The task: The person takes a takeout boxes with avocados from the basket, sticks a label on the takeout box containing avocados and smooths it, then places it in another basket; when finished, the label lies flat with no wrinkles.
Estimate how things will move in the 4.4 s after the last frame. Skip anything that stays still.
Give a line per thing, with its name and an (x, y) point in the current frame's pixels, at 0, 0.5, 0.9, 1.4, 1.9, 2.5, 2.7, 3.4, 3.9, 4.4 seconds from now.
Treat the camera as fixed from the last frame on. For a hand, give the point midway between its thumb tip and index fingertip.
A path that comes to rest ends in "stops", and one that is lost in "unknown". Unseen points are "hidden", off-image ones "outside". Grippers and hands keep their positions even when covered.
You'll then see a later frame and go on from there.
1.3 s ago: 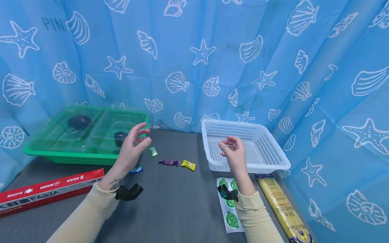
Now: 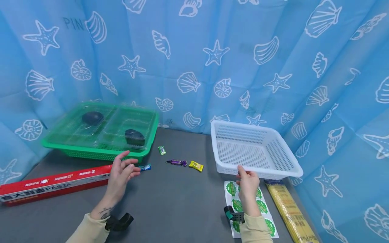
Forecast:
clear takeout box with avocado: (129, 128) (129, 128) (129, 128) (129, 128) (129, 128) (131, 127) (131, 127) (139, 120) (177, 163) (175, 207)
left hand: (134, 157) (119, 139) (118, 134) (121, 131) (124, 131) (125, 130) (124, 128) (120, 123) (144, 151) (148, 188)

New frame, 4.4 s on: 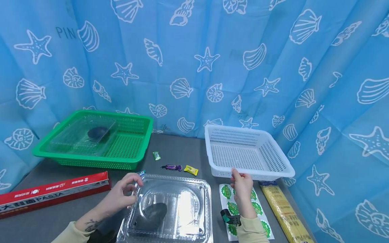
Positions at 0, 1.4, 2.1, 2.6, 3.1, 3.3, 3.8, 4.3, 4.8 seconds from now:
clear takeout box with avocado: (169, 209) (170, 214) (175, 189) (175, 187) stops
sheet of green labels: (245, 211) (245, 211) (245, 211) (245, 211) (245, 211) (245, 211) (244, 211) (244, 211) (241, 197)
round green label: (233, 208) (233, 208) (233, 208) (233, 208) (233, 208) (233, 208) (233, 208) (234, 210) (219, 210)
left hand: (143, 192) (142, 212) (152, 186) (153, 183) (147, 181) (145, 182) (143, 184) (142, 185) (149, 177)
right hand: (239, 170) (209, 215) (208, 188) (216, 187) unknown

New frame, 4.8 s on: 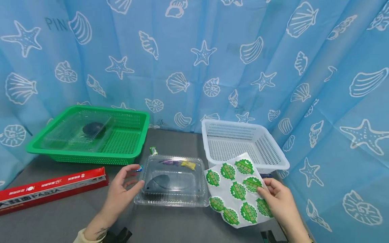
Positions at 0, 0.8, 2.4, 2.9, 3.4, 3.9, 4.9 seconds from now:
sheet of green labels: (238, 191) (176, 195) (84, 230) stops
round green label: (216, 203) (197, 241) (190, 228) (179, 178) (176, 161) (174, 170) (173, 172)
left hand: (147, 173) (162, 187) (58, 210) (164, 172) (178, 160) (175, 168) (178, 181)
right hand: (260, 185) (222, 192) (190, 230) (184, 178) (184, 161) (184, 171) (181, 176)

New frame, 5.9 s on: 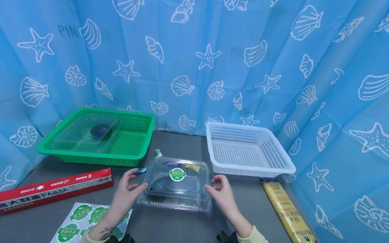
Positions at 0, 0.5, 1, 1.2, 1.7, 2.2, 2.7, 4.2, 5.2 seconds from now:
clear takeout box with avocado: (176, 184) (178, 184) (177, 186) (176, 187) (175, 187) (174, 187) (176, 191) (202, 159) (235, 144)
round green label: (177, 174) (178, 174) (176, 174) (175, 174) (175, 174) (176, 174) (178, 179) (204, 145) (238, 133)
left hand: (147, 175) (157, 179) (155, 170) (154, 167) (129, 157) (134, 155) stops
right hand: (212, 182) (212, 178) (206, 191) (206, 196) (209, 179) (205, 178) (204, 183) (229, 157) (258, 142)

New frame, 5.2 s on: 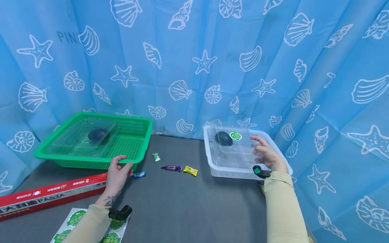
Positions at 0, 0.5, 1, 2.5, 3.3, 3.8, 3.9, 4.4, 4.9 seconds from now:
round green label: (235, 136) (232, 140) (232, 142) stops
left hand: (132, 159) (132, 159) (132, 159) (132, 159) (104, 144) (64, 125) (62, 126) (67, 129) (71, 130)
right hand: (255, 144) (252, 149) (252, 149) (243, 172) stops

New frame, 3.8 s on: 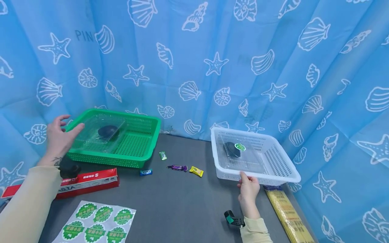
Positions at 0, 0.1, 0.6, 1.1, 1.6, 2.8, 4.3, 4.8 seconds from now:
clear takeout box with avocado: (97, 132) (97, 132) (97, 132) (102, 132) (104, 133) (110, 133) (179, 200) (183, 211)
left hand: (78, 120) (75, 121) (80, 124) (84, 126) (93, 133) (96, 128) (156, 174) (168, 186)

